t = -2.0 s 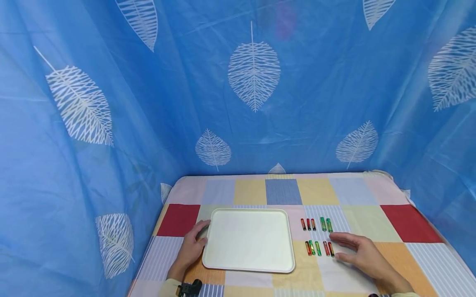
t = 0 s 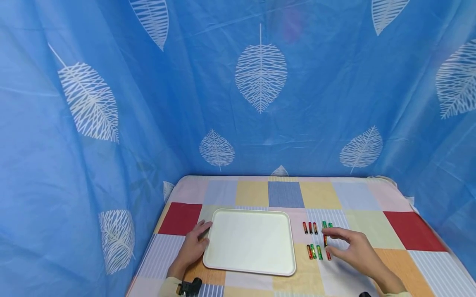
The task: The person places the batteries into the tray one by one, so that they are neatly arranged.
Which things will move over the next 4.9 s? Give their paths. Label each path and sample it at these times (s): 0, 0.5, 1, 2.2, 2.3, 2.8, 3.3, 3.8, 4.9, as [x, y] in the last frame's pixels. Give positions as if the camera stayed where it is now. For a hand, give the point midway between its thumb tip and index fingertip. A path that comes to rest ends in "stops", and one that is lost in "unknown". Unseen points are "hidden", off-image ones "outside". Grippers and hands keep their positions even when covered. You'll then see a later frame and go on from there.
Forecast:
red and black battery: [325, 240] [294, 231] [256, 227] [215, 232] stops
left hand: [211, 232] [211, 236] [210, 241] stops
right hand: [326, 241] [294, 231] [256, 228] [214, 231] [213, 232] [211, 234] [226, 226] [246, 222] [306, 234]

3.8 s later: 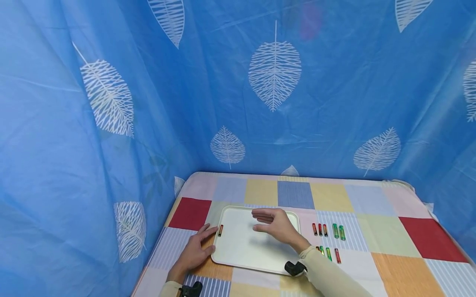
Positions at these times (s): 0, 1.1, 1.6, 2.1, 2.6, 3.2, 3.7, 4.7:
red battery: [338, 256] [338, 256] [338, 256] [338, 256] [338, 254] [337, 254] [331, 244] [289, 226]
right hand: [255, 220] [316, 236] [339, 246] [340, 252] [336, 257] [337, 255] [331, 243] [289, 226]

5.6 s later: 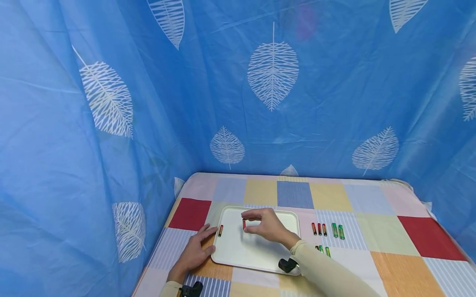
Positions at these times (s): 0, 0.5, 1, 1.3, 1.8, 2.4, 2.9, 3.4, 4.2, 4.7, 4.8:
red battery: [244, 224] [229, 230] [224, 230] stops
right hand: [244, 225] [229, 231] [223, 229] [223, 230] [220, 230] [222, 229] [231, 228] [244, 224] [279, 224] [311, 229] [317, 232]

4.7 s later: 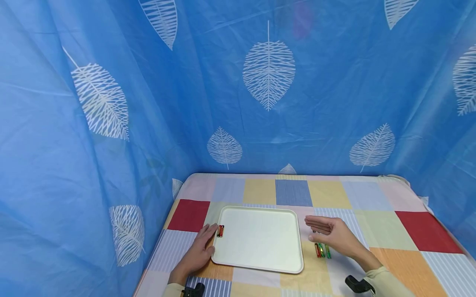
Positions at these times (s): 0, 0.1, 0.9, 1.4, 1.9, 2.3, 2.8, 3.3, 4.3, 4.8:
slim green battery: [328, 252] [328, 252] [328, 252] [328, 252] [328, 252] [328, 250] [328, 247] [320, 237] [283, 225] [270, 222]
right hand: [310, 228] [317, 230] [331, 246] [329, 249] [328, 251] [327, 253] [328, 249] [320, 237] [284, 226] [271, 222]

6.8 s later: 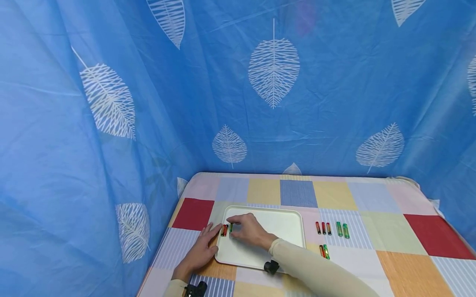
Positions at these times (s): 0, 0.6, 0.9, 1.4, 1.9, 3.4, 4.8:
right hand: [230, 228] [228, 230] [227, 230] [228, 227] [238, 222] [285, 225] [327, 246]

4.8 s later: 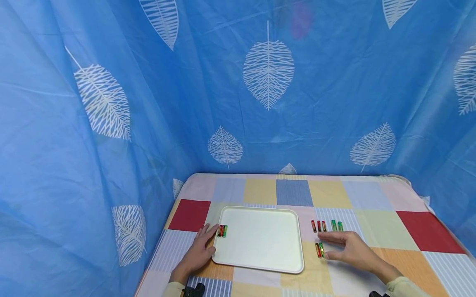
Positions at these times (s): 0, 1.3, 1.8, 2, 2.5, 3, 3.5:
thick green battery: [322, 250] [322, 249] [325, 245] [323, 243] [311, 240] [297, 235] [283, 231]
right hand: [322, 246] [321, 249] [325, 246] [323, 242] [311, 239] [297, 234] [284, 230]

